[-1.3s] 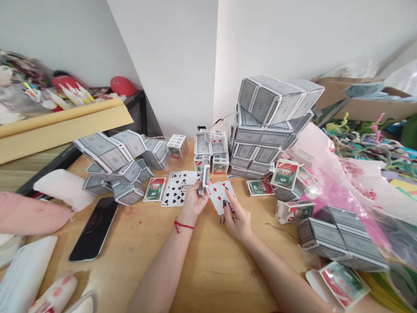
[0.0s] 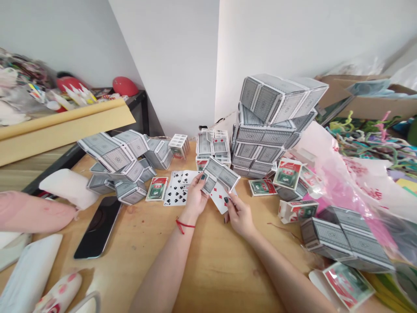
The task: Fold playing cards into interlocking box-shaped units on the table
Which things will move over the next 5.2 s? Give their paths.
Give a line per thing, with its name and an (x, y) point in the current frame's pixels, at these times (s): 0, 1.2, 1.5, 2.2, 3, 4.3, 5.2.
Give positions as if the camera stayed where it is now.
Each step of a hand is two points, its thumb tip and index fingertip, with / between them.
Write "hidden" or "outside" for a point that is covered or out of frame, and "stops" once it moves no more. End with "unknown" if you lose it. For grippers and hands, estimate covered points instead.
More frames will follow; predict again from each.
gray folded playing-card unit: (218, 176) (225, 175) (223, 174) (220, 174) (223, 175) (228, 179) (227, 179)
red diamonds playing card: (221, 197) (230, 195) (231, 193) (234, 190) (234, 191) (232, 194) (231, 195)
left hand: (206, 180)/(204, 173) (211, 183)/(207, 178) (214, 184)/(212, 177) (218, 186)/(218, 181) (218, 187)/(218, 184) (223, 189)/(222, 188) (220, 187)/(221, 183)
right hand: (227, 202)/(223, 194) (235, 192)/(233, 192) (238, 189)/(235, 191) (235, 190)/(236, 196) (235, 191)/(236, 198) (232, 194)/(235, 205) (233, 194)/(235, 203)

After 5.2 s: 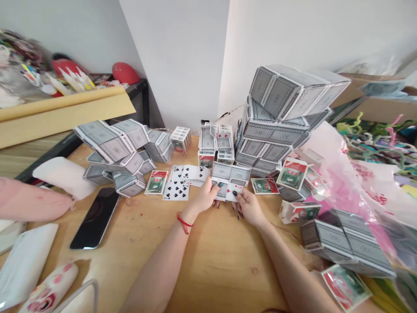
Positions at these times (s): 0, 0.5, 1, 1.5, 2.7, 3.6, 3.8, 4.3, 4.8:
left hand: (222, 184)/(223, 180) (224, 187)/(223, 183) (227, 189)/(226, 186) (226, 186)/(228, 180) (227, 192)/(226, 183) (235, 193)/(226, 179) (231, 189)/(224, 178) (233, 191)/(229, 183) (236, 195)/(230, 184)
right hand: (234, 192)/(235, 200) (234, 192)/(236, 201) (232, 193)/(235, 205) (234, 193)/(234, 201) (234, 197)/(234, 204) (224, 207)/(226, 190) (231, 198)/(226, 195) (233, 194)/(224, 200) (228, 199)/(222, 207)

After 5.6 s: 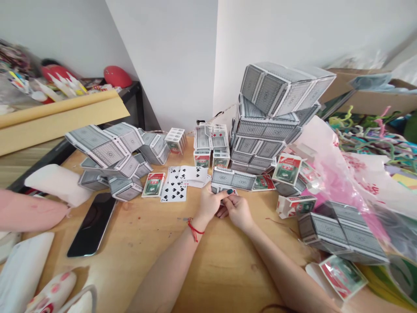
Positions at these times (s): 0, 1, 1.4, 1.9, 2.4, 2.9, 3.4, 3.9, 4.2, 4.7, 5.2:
gray folded playing-card unit: (231, 181) (215, 170) (201, 162) (203, 162) (203, 162) (211, 163) (215, 174) (197, 178) stops
red hearts playing card: hidden (225, 187) (226, 185) (225, 184) (228, 184) (239, 177) (251, 176) (226, 189) (223, 191) (222, 193) (220, 195)
left hand: (231, 192)/(226, 186) (219, 181)/(218, 178) (206, 173)/(204, 171) (208, 174)/(205, 170) (207, 173)/(203, 169) (207, 175)/(203, 170) (202, 175)/(196, 162) (190, 168)/(188, 169) stops
right hand: (221, 197)/(222, 206) (230, 194)/(230, 198) (227, 194)/(232, 183) (232, 192)/(232, 184) (237, 190)/(235, 194) (243, 184)/(243, 188) (255, 184)/(255, 186) (235, 195)/(237, 184) (230, 199)/(232, 189) (227, 202)/(230, 192) (223, 204)/(223, 193)

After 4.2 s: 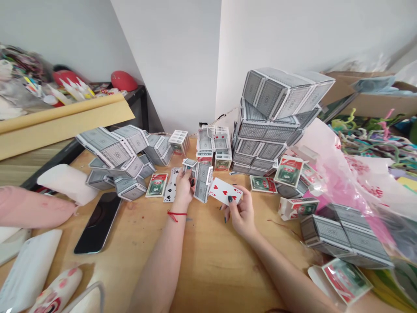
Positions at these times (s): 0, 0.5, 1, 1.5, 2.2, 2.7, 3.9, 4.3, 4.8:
gray folded playing-card unit: (201, 179) (201, 179) (201, 180) (200, 179) (203, 180) (206, 182) (214, 185) (215, 186) (217, 187)
red hearts playing card: (225, 192) (224, 194) (221, 196) (219, 197) (219, 198) (221, 199) (225, 200) stops
left hand: (194, 169)/(191, 170) (194, 169)/(192, 170) (194, 169)/(191, 170) (193, 169)/(189, 169) (194, 169)/(191, 169) (196, 169)/(194, 169) (203, 172)/(202, 171) stops
right hand: (232, 200)/(234, 190) (229, 203)/(232, 193) (224, 205)/(225, 194) (224, 203)/(222, 197) (224, 201)/(223, 195) (225, 201)/(223, 196) (224, 201)/(224, 190) stops

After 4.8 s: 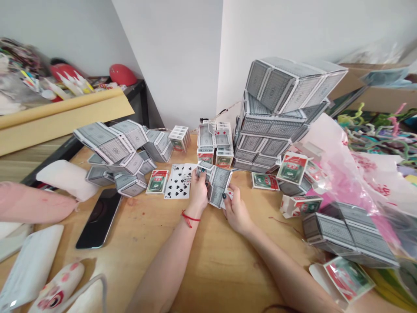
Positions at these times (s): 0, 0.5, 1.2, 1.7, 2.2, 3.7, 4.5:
gray folded playing-card unit: (218, 184) (225, 179) (222, 175) (224, 177) (224, 177) (218, 172) (220, 172)
red hearts playing card: (228, 196) (238, 192) (235, 189) (236, 191) (236, 191) (228, 185) (229, 187)
left hand: (206, 171)/(205, 169) (218, 176)/(216, 176) (222, 181)/(222, 178) (225, 183)/(227, 178) (226, 183)/(227, 178) (223, 180)/(222, 177) (228, 185)/(229, 179)
right hand: (225, 198)/(226, 187) (233, 192)/(234, 192) (235, 190)/(236, 198) (235, 191)/(231, 195) (235, 190)/(231, 195) (227, 196)/(229, 179) (231, 190)/(226, 197)

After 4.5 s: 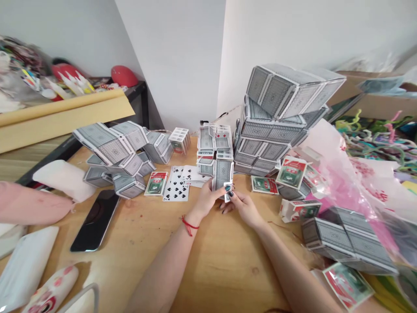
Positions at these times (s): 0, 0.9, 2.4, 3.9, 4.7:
gray folded playing-card unit: (220, 175) (222, 177) (222, 174) (224, 187) (207, 134)
left hand: (228, 188)/(229, 182) (234, 192)/(226, 186) (224, 184)/(226, 184) (214, 188)/(214, 186) (189, 169)/(191, 167)

